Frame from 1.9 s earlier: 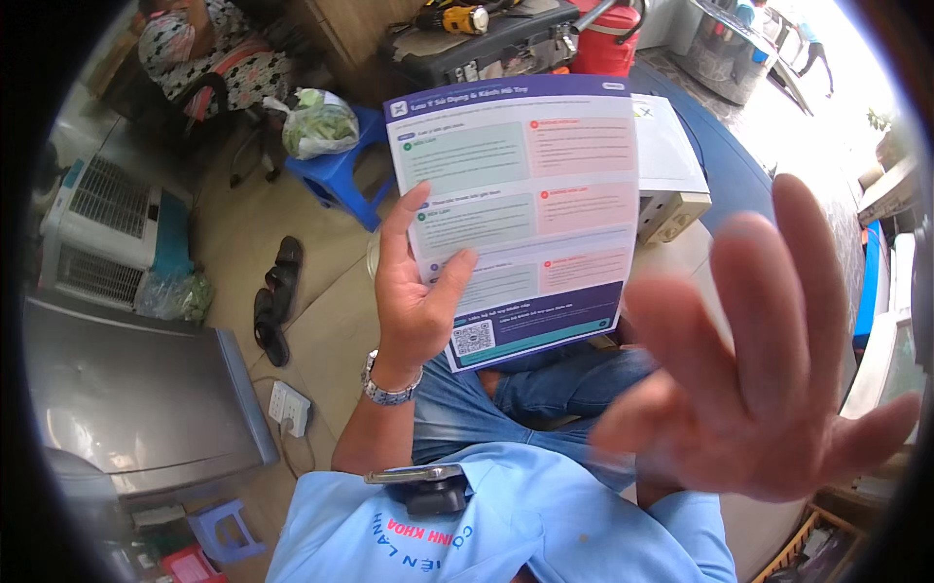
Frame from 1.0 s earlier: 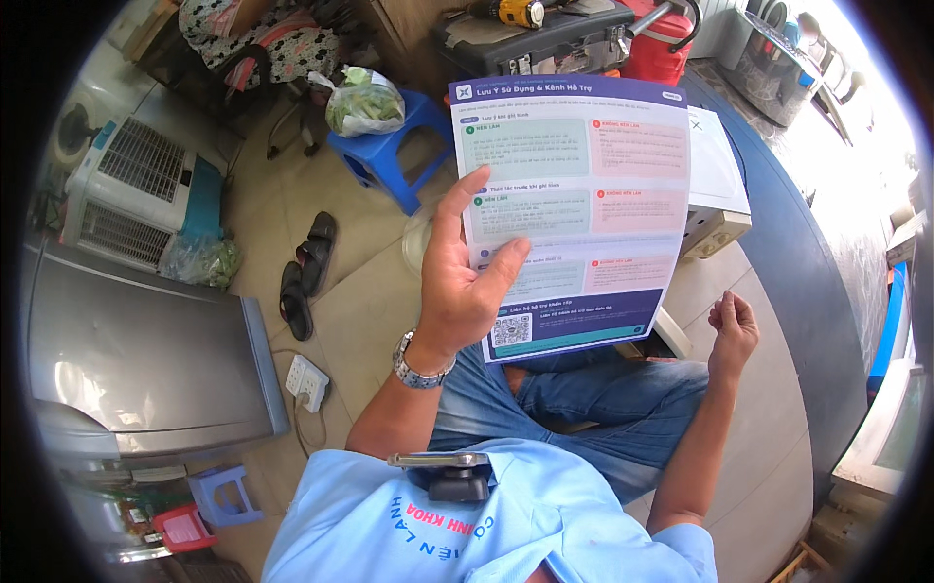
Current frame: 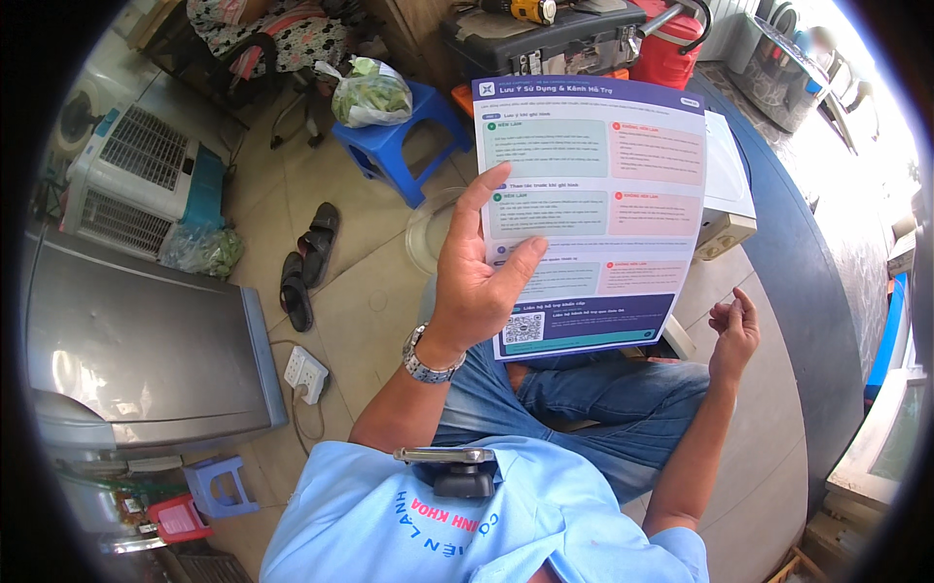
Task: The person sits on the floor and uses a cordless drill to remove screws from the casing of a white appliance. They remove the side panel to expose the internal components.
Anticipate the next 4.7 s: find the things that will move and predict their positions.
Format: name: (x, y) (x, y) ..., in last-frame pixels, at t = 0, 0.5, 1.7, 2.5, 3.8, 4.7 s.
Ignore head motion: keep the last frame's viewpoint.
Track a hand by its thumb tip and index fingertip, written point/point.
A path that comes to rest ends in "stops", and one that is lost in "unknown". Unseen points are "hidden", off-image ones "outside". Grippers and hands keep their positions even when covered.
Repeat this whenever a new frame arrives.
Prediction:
printed instruction sheet: (588, 213) (587, 215) (600, 220) (608, 224) (434, 229) (292, 159)
left hand: (540, 247)/(509, 170) (539, 247)/(511, 170) (550, 251)/(523, 172) (549, 251)/(517, 166) (414, 252)/(411, 245) (271, 195)/(269, 184)
right hand: (738, 301)/(733, 290) (733, 302)/(729, 290) (725, 299)/(721, 289) stops

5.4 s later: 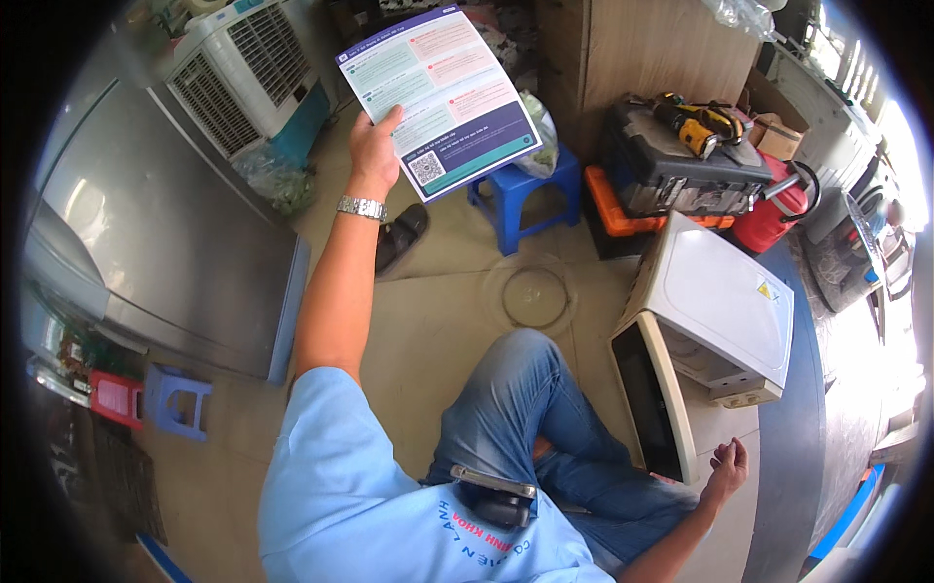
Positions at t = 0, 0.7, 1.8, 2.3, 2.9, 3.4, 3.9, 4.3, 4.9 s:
printed instruction sheet: (439, 101) (415, 54) (430, 40) (429, 38) outside outside hidden hidden hidden
white microwave oven: (712, 309) (727, 313) (729, 322) (717, 320) (736, 323) (739, 316) (755, 352) (753, 354) (764, 338)
left hand: (400, 108)/(396, 97) (374, 50)/(371, 50) (394, 28)/(387, 29) (394, 25)/(388, 26) (485, 68)/(478, 60) (649, 243)/(652, 251) (675, 382)/(650, 355) (688, 338)/(687, 327) (706, 122)/(698, 105)
right hand: (732, 444)/(732, 437) (700, 445)/(708, 435) (677, 451)/(707, 432) (741, 392)/(792, 376) (715, 369)/(749, 377) (622, 325)/(653, 295) (666, 428)/(697, 396) (666, 446)/(711, 414) (664, 433)/(709, 406)

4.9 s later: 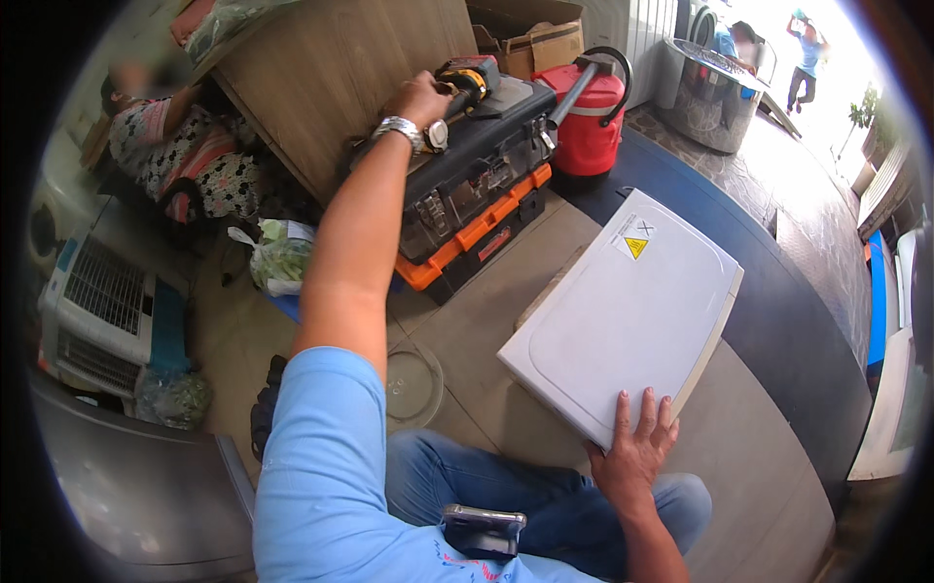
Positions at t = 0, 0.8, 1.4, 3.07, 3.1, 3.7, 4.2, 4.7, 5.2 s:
yellow and black cordless drill: (435, 133) (424, 133) (433, 130) (755, 531) (741, 542) outside outside outside outside
metal socket bit: hidden hidden hidden (705, 386) (698, 413) hidden hidden (547, 499) (590, 487)
left hand: (444, 97)/(428, 85) (430, 106)/(417, 89) (400, 89)/(396, 99) (718, 512)/(750, 510) (718, 514)/(746, 511) outside/(539, 565) outside/(590, 565) (595, 573)/(629, 552) (627, 568)/(664, 549)
right hand: (594, 449)/(625, 398) (562, 303)/(563, 265) (461, 114)/(444, 98) (722, 539)/(749, 515) (710, 546)/(740, 524) outside/(597, 572) (634, 580)/(663, 553) (641, 575)/(666, 543) (665, 566)/(688, 537)

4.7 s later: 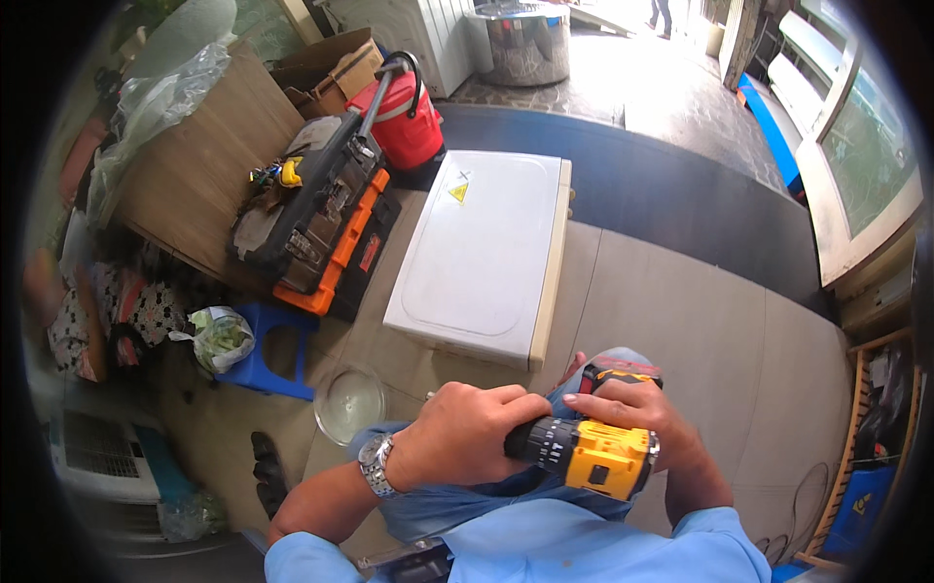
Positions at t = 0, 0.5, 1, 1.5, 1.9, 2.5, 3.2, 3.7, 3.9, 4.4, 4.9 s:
yellow and black cordless drill: (598, 445) (628, 438) (615, 451) (621, 438) (724, 360) (731, 327) (741, 331) (716, 315) (698, 321) (679, 341) (683, 351)
metal socket bit: (432, 395) (453, 368) (450, 386) (437, 387) hidden hidden hidden hidden hidden hidden hidden
left hand: (527, 453)/(540, 419) (550, 436)/(569, 400) (545, 446)/(558, 415) (534, 430)/(556, 383) (328, 285)/(324, 282) (314, 173)/(293, 163) (280, 188)/(282, 189) (272, 188)/(269, 189) (267, 172)/(266, 182) (226, 187)/(227, 189) (268, 189)/(260, 198)
right hand: (587, 443)/(571, 396) (606, 425)/(596, 383) (600, 432)/(586, 403) (609, 426)/(609, 392) (714, 365)/(707, 343) (724, 350)/(721, 325) (738, 321)/(732, 302) (712, 308)/(719, 293) (698, 325)/(706, 313) (669, 341)/(679, 331) (669, 345)/(676, 340)

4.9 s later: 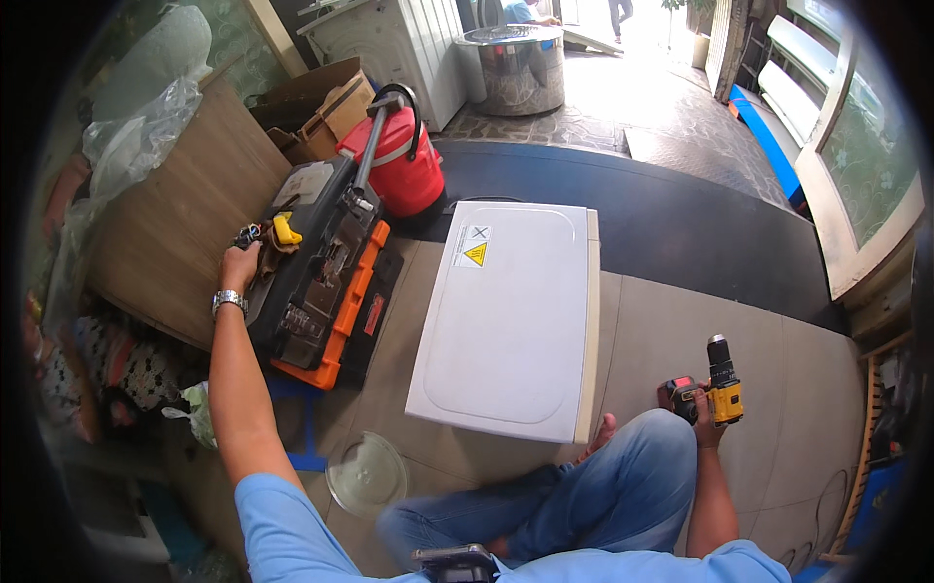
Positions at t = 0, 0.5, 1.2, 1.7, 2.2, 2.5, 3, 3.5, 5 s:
yellow and black cordless drill: (712, 396) (713, 396) (714, 393) (714, 393) (712, 392) (744, 324) (777, 61) (789, 118) (753, 281)
bunch of colourful driver bits: (248, 235) (246, 237) (243, 243) (242, 244) (239, 246) (242, 245) (241, 243) (242, 246) (240, 253)
left hand: (253, 249)/(245, 257) (232, 248)/(230, 254) (241, 261)/(238, 258) (239, 257)/(237, 260) (236, 259)/(234, 263) (236, 260)/(235, 262) (240, 255)/(239, 254) (243, 253)/(242, 254) (240, 270)/(239, 275)
right hand: (699, 392)/(704, 385) (694, 396)/(701, 385) (696, 392)/(704, 383) (697, 391)/(706, 380) (696, 392)/(705, 382) (733, 314)/(735, 311) (768, 32)/(770, 38) (774, 99)/(778, 111) (742, 269)/(744, 267)

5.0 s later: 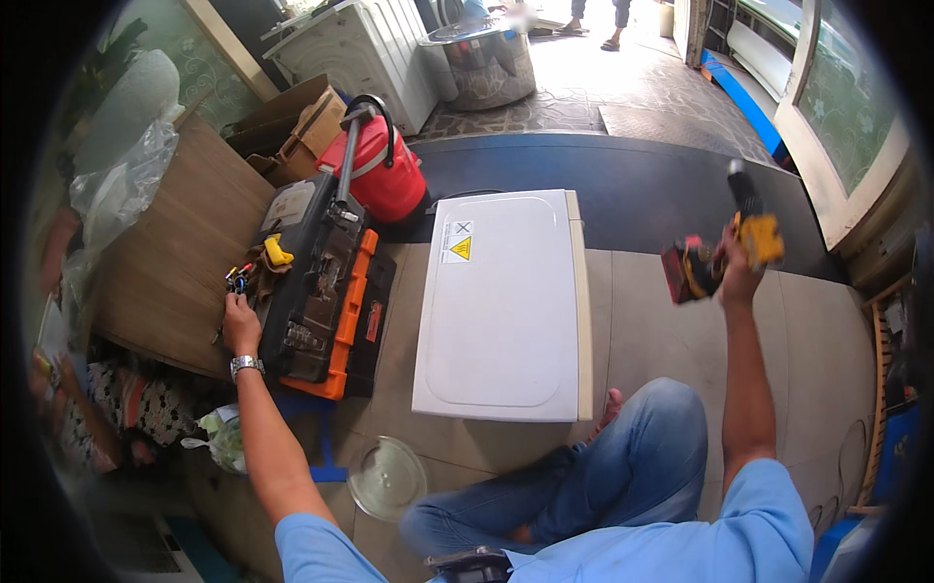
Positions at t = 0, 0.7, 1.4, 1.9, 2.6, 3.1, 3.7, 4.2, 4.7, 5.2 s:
yellow and black cordless drill: (738, 240) (778, 113) (758, 175) (700, 296) (686, 305) (699, 301) stops
left hand: (240, 294)/(239, 299) (239, 292)/(240, 300) (243, 293)/(243, 301) (244, 294)/(243, 302) (244, 294)/(242, 301) (252, 289)/(249, 290) (248, 292)/(246, 297) (250, 293)/(245, 302) (256, 298)/(248, 304) (253, 307)/(256, 314)
right hand: (728, 230)/(729, 228) (730, 117)/(760, 110) (714, 175)/(729, 172) (687, 291)/(695, 289) (666, 316)/(677, 304) (745, 61)/(740, 54) (243, 293)/(256, 299) (247, 285)/(256, 284) (252, 283)/(266, 279) (248, 290)/(260, 285)

